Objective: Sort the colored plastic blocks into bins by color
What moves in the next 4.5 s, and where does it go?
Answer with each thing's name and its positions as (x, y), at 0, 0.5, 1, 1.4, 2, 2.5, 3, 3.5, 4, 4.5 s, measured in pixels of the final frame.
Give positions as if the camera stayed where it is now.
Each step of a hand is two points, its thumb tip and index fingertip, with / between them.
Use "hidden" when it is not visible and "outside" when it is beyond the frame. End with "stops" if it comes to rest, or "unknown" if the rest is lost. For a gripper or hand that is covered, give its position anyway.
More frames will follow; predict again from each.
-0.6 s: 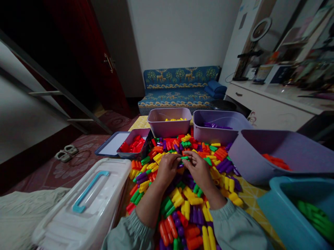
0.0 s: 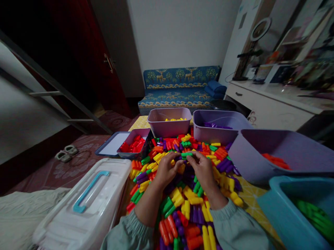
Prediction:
green block: (187, 154) (204, 144) (317, 160) hidden hidden hidden hidden hidden hidden hidden
green block cluster: hidden hidden (206, 162) (206, 162) (203, 162) (201, 162) (199, 165) (190, 158) (204, 148) outside
left hand: (183, 160)/(183, 156) (179, 162)/(183, 158) (179, 162)/(182, 157) (178, 162)/(182, 157) (178, 167)/(184, 158) (181, 169)/(185, 159) (183, 168)/(185, 158) (188, 166)/(186, 155) (183, 160)/(184, 158) (183, 160)/(185, 160)
right hand: (187, 155)/(186, 154) (203, 146)/(203, 148) (303, 154)/(293, 145) (255, 140)/(245, 137) (193, 167)/(187, 157) (197, 166)/(195, 159) (199, 178)/(196, 172) (192, 156)/(194, 153) (197, 149)/(200, 147) (333, 159)/(296, 135)

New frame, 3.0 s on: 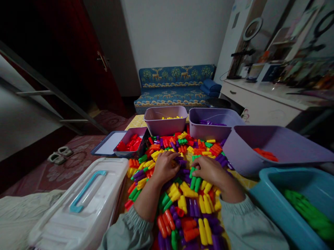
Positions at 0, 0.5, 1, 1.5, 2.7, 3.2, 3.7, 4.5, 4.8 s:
green block cluster: (195, 161) (186, 155) (199, 145) (326, 163) hidden hidden hidden hidden hidden
left hand: (180, 165)/(181, 155) (185, 163)/(183, 152) (180, 157)/(181, 155) (179, 157)/(181, 157) (178, 161)/(180, 154) (164, 151)/(167, 141) (168, 156)/(165, 147) (168, 158)/(166, 148) (174, 159)/(176, 148)
right hand: (195, 173)/(192, 168) (188, 152)/(190, 150) (193, 146)/(196, 144) (312, 149)/(281, 129) (186, 165)/(179, 152) (190, 159)/(182, 152) (186, 159)/(182, 154) (188, 159)/(184, 153) (186, 160)/(181, 150)

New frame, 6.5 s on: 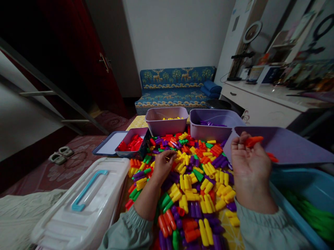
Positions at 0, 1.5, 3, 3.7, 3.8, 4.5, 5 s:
left hand: (175, 155)/(177, 154) (175, 156)/(178, 155) (182, 159)/(182, 156) (180, 157)/(178, 158) stops
right hand: (255, 141)/(256, 139) (263, 141)/(256, 135) (184, 160)/(183, 159) (182, 161)/(179, 153) stops

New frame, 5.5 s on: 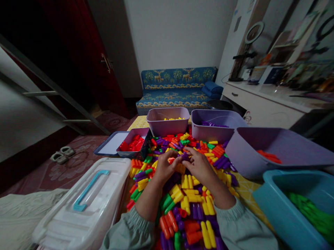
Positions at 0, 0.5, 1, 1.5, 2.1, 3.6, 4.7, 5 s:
purple block: (185, 157) (194, 144) hidden hidden hidden hidden hidden hidden
yellow block: hidden hidden hidden (182, 161) (183, 156) (187, 149) (183, 152) (177, 151)
left hand: (181, 157)/(180, 157) (179, 156)/(180, 152) (175, 156)/(178, 154) (175, 161)/(177, 153) (179, 164)/(186, 150) (182, 158)/(180, 149) (183, 158)/(182, 149) (179, 154)/(177, 147)
right hand: (184, 160)/(182, 150) (194, 144)/(198, 141) (206, 127)/(209, 123) (186, 164)/(185, 153) (182, 159)/(182, 147) (193, 149)/(193, 146) (186, 152)/(188, 150) (184, 154)/(185, 146)

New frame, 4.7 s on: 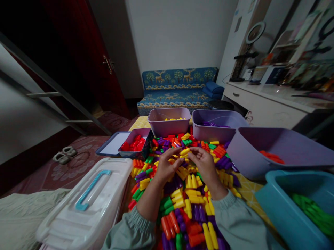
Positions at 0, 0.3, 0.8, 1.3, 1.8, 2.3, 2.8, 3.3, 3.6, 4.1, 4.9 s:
yellow block: (185, 152) (178, 151) (170, 145) (165, 117) hidden hidden hidden hidden hidden hidden hidden
left hand: (184, 158)/(183, 150) (180, 155)/(178, 148) (173, 149)/(170, 142) (168, 117)/(166, 114) (174, 147)/(175, 144) (171, 178)/(182, 159) (179, 160)/(180, 150) (183, 162)/(180, 151) (183, 160)/(181, 151) (184, 160)/(181, 157) (183, 163)/(184, 158)
right hand: (188, 152)/(189, 150) (186, 154)/(186, 146) (186, 158)/(185, 153) (187, 158)/(185, 152) (187, 158)/(185, 153) (187, 157)/(185, 153) (185, 161)/(184, 151) (183, 160)/(182, 151) (183, 158)/(184, 150) (187, 155)/(186, 150) (190, 153)/(188, 149)

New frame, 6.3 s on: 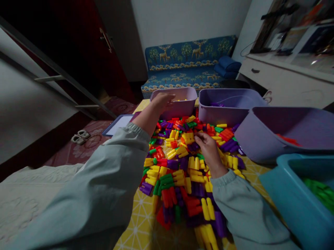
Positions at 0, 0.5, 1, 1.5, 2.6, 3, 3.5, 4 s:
left hand: (174, 92)/(173, 92) (156, 146)/(153, 137) (162, 155)/(159, 147) (193, 147)/(190, 135) (182, 141)/(182, 139) (178, 145)/(177, 142) (176, 143)/(176, 133) (168, 137)/(172, 134)
right hand: (194, 136)/(194, 134) (194, 136)/(194, 135) (194, 136)/(193, 135) (194, 136)/(194, 135) (194, 136)/(194, 135) (190, 138)/(190, 136) (184, 143)/(183, 134) (192, 136)/(192, 134)

